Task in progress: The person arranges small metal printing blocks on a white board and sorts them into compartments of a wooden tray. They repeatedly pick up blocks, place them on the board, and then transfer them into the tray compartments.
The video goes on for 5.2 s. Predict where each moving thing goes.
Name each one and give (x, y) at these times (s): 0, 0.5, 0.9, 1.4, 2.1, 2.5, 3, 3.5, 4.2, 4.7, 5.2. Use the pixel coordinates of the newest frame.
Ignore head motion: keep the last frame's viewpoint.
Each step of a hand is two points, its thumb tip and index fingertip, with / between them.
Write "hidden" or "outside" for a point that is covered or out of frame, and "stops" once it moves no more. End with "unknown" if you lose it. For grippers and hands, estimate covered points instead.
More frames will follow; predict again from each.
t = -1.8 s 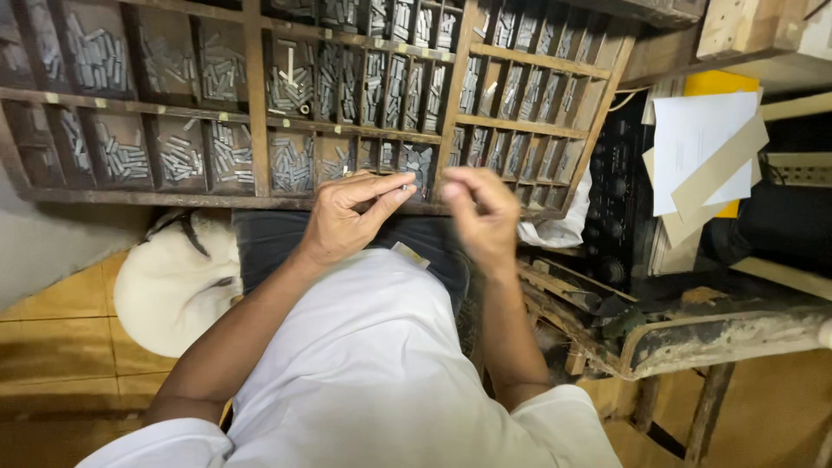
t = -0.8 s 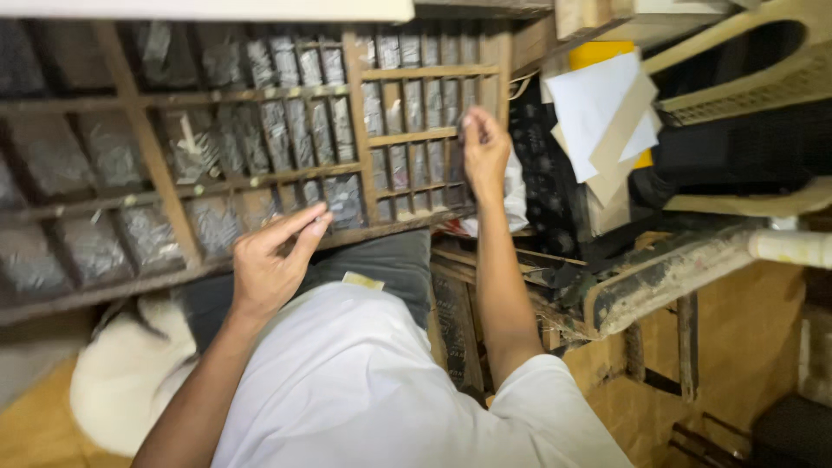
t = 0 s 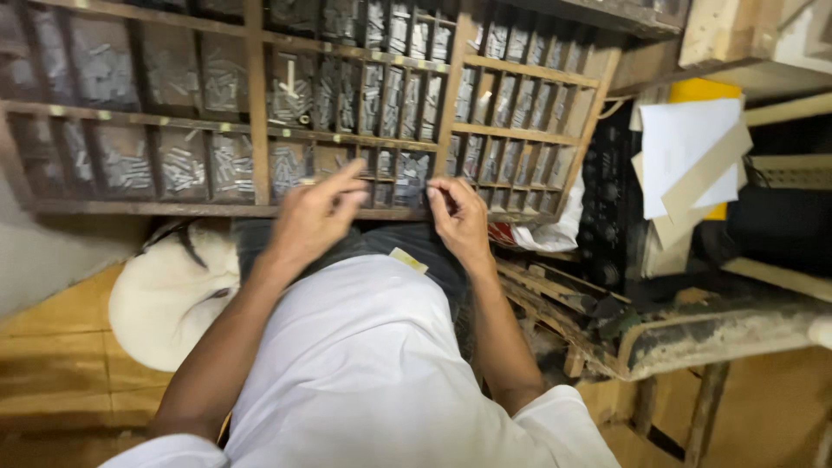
small row of metal type blocks: hidden hidden hidden outside outside outside outside outside (389, 197) (398, 190) (375, 189)
left hand: (356, 199)/(361, 162) (324, 189)/(329, 177) (334, 229)/(337, 227) (334, 206)/(339, 199) (308, 198)/(312, 188) (304, 199)/(308, 188) (323, 188)/(322, 169) (363, 179)/(370, 150) (392, 191)/(402, 180) (395, 189)/(399, 178) (378, 197)/(382, 185)
right hand: (431, 190)/(428, 185) (457, 207)/(454, 198) (355, 203)/(349, 196) (479, 153)/(464, 140) outside outside outside (394, 190)/(385, 131) (402, 199)/(408, 182) (418, 190)/(418, 184) (577, 124)/(585, 118)

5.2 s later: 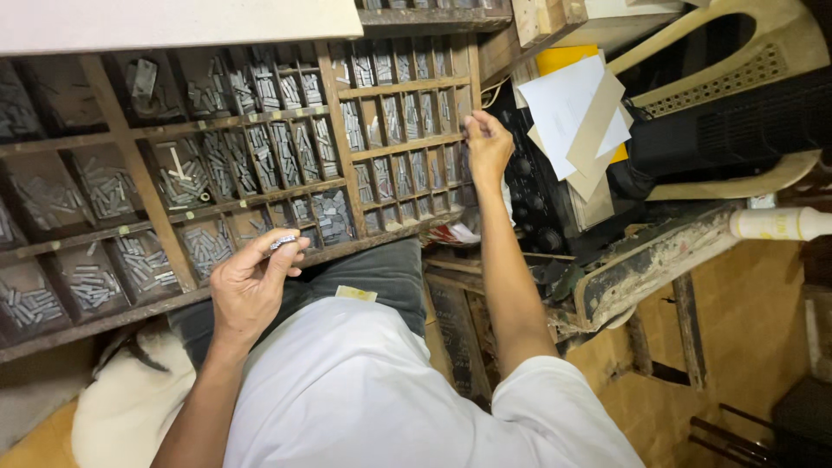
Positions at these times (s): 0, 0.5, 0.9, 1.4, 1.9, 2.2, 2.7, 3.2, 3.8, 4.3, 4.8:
single metal type block: (465, 125) (456, 170) (453, 186) (424, 190) hidden hidden hidden hidden hidden hidden hidden
single metal type block: hidden hidden hidden hidden hidden hidden hidden (344, 220) (378, 144) (380, 137) hidden
left hand: (294, 245)/(295, 234) (299, 242)/(299, 229) (290, 242)/(291, 230) (296, 244)/(298, 231) (294, 238)/(296, 224) (305, 233)/(307, 218) (299, 242)/(305, 230) (295, 244)/(297, 232) stops
right hand: (469, 120)/(473, 113) (450, 177)/(469, 160) (450, 189)/(467, 178) (421, 188)/(425, 184) (427, 89)/(431, 82) (337, 221)/(335, 210) (307, 246)/(306, 233) (349, 220)/(345, 214) (378, 145)/(377, 140) (382, 137)/(384, 133) (345, 80)/(342, 66)

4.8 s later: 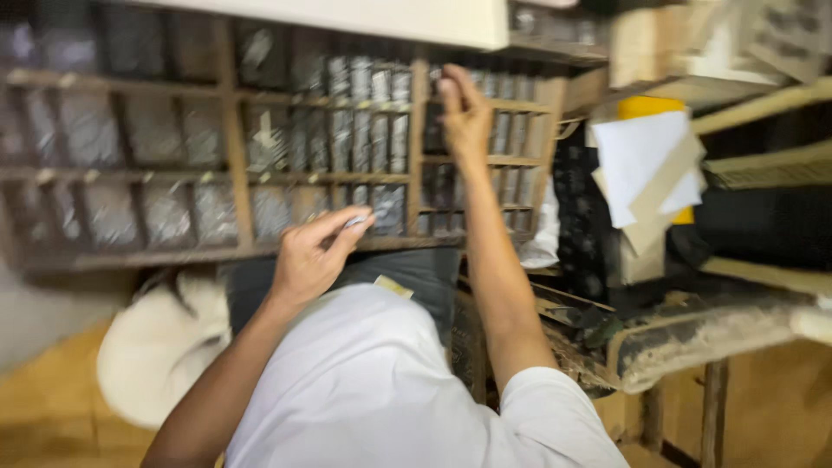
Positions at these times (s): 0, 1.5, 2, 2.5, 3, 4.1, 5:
single metal type block: hidden hidden hidden hidden (551, 151) (524, 176) hidden
right hand: (445, 83)/(445, 69) (473, 166)/(470, 169) (457, 144)/(452, 149) (378, 229)/(379, 221) (556, 149)/(557, 147) (524, 186)/(541, 172) (525, 145)/(521, 149)

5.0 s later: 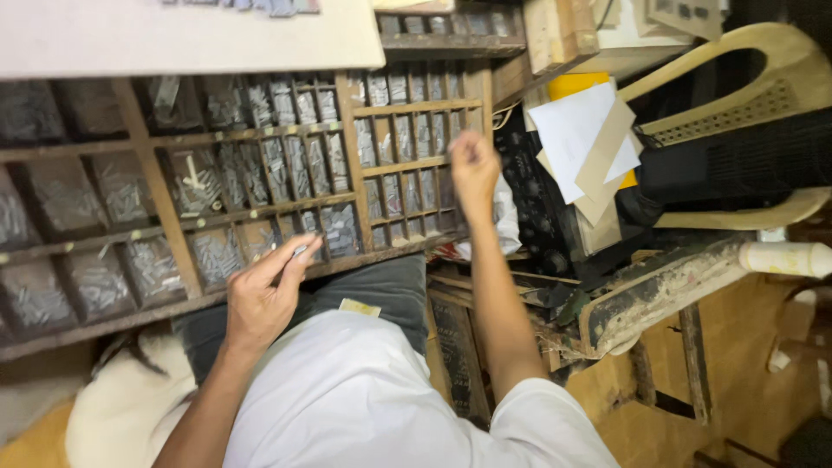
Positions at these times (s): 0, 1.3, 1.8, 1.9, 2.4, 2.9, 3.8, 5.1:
small row of metal type blocks: (302, 250) (288, 245) (285, 248) (282, 249) (318, 250) (316, 258) (293, 249) (315, 264)
left hand: (308, 250)/(314, 233) (297, 250)/(304, 233) (294, 252)/(299, 235) (291, 250)/(296, 235) (322, 253)/(331, 235) (315, 262)/(323, 243) (303, 253)/(308, 235) (312, 267)/(319, 244)
right hand: (455, 140)/(452, 145) (357, 208)/(358, 204) (452, 87)/(453, 83) (457, 126)/(451, 132) (380, 229)/(376, 221) (319, 262)/(317, 254) (436, 121)/(433, 119) (313, 268)/(313, 257)

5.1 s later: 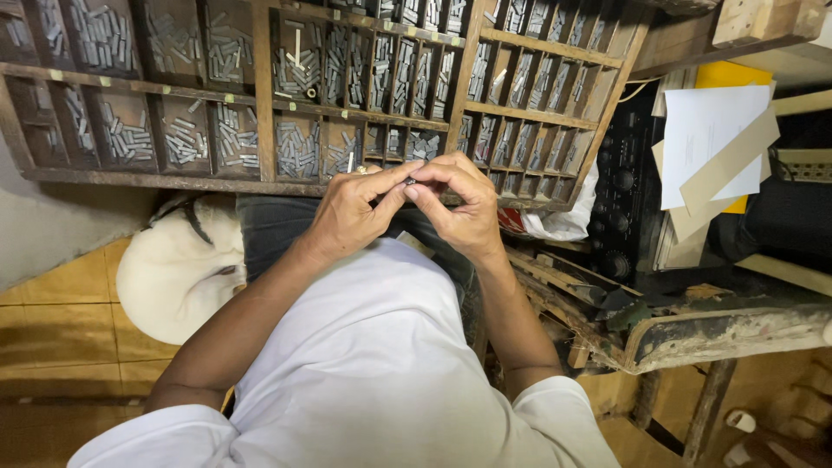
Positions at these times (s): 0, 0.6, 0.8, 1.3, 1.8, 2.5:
single metal type block: hidden (553, 161) (544, 158) (543, 177) (542, 176) (489, 165)
left hand: (403, 185)/(419, 163) (416, 200)/(430, 170) (410, 196)/(424, 168) stops
right hand: (409, 186)/(414, 175) (554, 164)/(559, 157) (544, 166)/(565, 148) (535, 182)/(568, 171) (535, 187)/(556, 172) (486, 170)/(489, 161)

